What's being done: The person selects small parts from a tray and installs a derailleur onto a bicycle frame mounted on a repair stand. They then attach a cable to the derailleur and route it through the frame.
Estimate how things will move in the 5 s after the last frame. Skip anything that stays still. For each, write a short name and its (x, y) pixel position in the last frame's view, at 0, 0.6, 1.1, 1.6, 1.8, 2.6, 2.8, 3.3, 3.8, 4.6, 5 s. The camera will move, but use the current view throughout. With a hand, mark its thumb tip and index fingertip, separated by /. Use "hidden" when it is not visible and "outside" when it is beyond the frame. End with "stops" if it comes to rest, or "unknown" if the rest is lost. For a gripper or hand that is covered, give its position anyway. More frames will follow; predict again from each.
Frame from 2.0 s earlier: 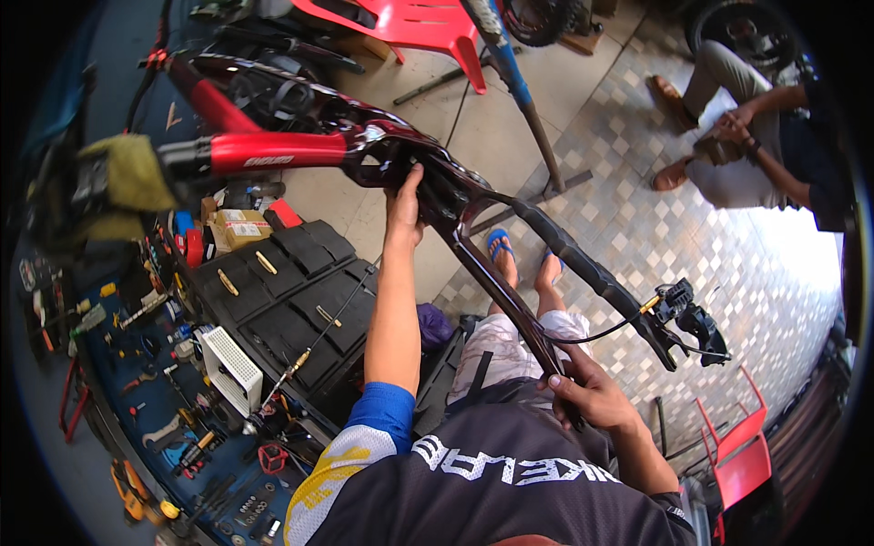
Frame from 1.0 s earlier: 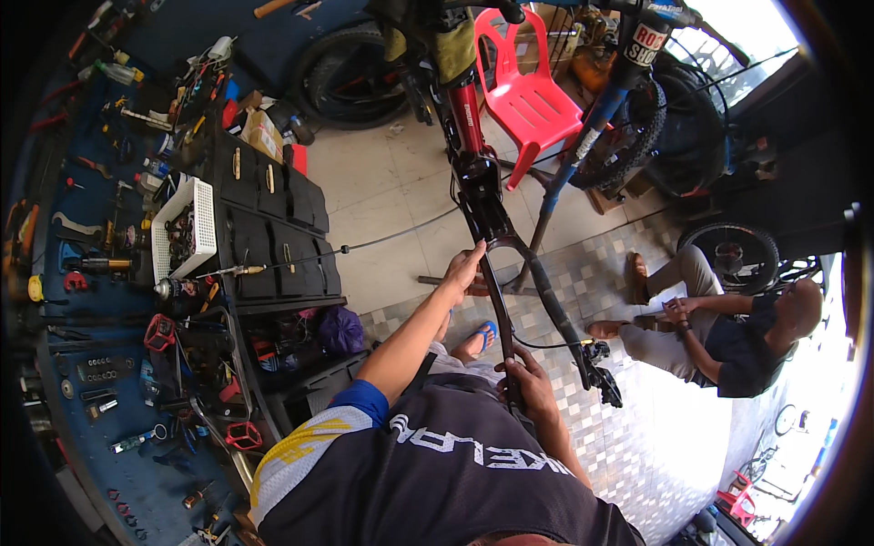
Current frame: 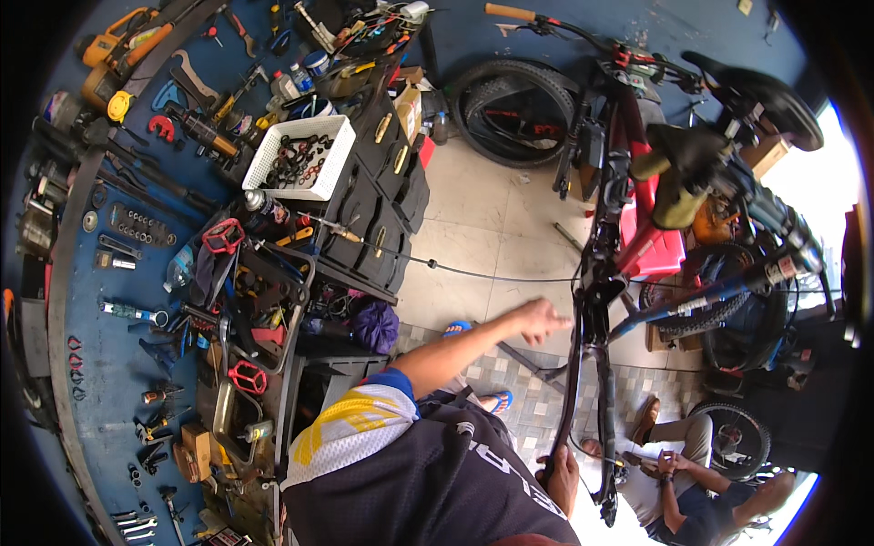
dark bicycle frame rear swingarm: (591, 339) (600, 328) (606, 321) (606, 324) (605, 319) (599, 346) (600, 345) (597, 343) (596, 343) (606, 345) (606, 345)
teal metal pivot axle: hidden (319, 91) (319, 88) (319, 85) (336, 45) (587, 353) (589, 347) (576, 355) (586, 363) (624, 426) (628, 418)
left hand: (577, 320)/(558, 328) (434, 86)/(429, 89) (338, 82)/(328, 84) (320, 80)/(315, 83) (322, 45)/(328, 47) (565, 317)/(573, 324) (568, 316)/(574, 321) (550, 332)/(558, 333) (556, 342)/(562, 342) (627, 400)/(630, 410) (633, 402)/(632, 409)

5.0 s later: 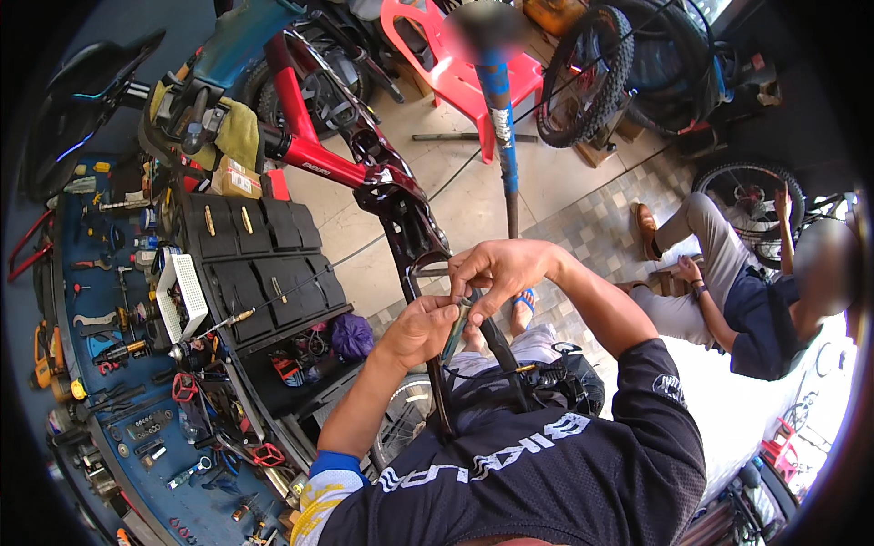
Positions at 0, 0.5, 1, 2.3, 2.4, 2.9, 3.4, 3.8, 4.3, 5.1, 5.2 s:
teal metal pivot axle: (456, 332) (456, 186) (438, 192) (444, 187) (444, 186) (444, 185) (445, 183) (449, 180) (448, 180) (436, 180) (439, 185)
left hand: (453, 308)/(473, 309) (374, 244)/(386, 242) (391, 239)/(378, 243) (414, 214)/(397, 234) (414, 214)/(398, 234) (414, 211)/(399, 233) (412, 242)/(417, 263) (438, 335)/(460, 338) (434, 329)/(452, 338) stops
right hand: (476, 321)/(457, 307) (477, 176)/(478, 178) (452, 182)/(456, 186) (452, 176)/(460, 184) (453, 175)/(460, 184) (451, 174)/(461, 179) (450, 170)/(464, 177) (455, 170)/(457, 171) (454, 173)/(461, 177) (444, 170)/(446, 171) (447, 174)/(450, 177)

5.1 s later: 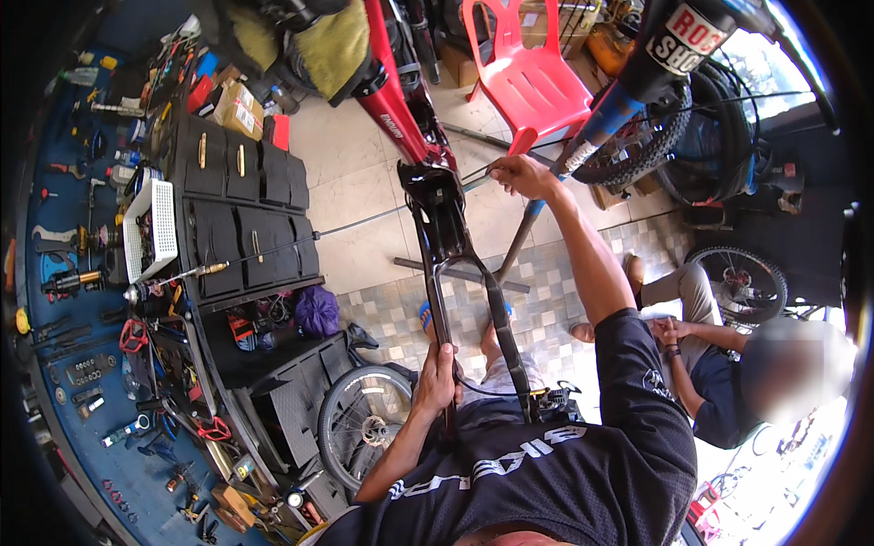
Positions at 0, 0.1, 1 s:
left hand: (446, 344)/(455, 351) (445, 344)/(454, 353) (421, 333)/(437, 353)

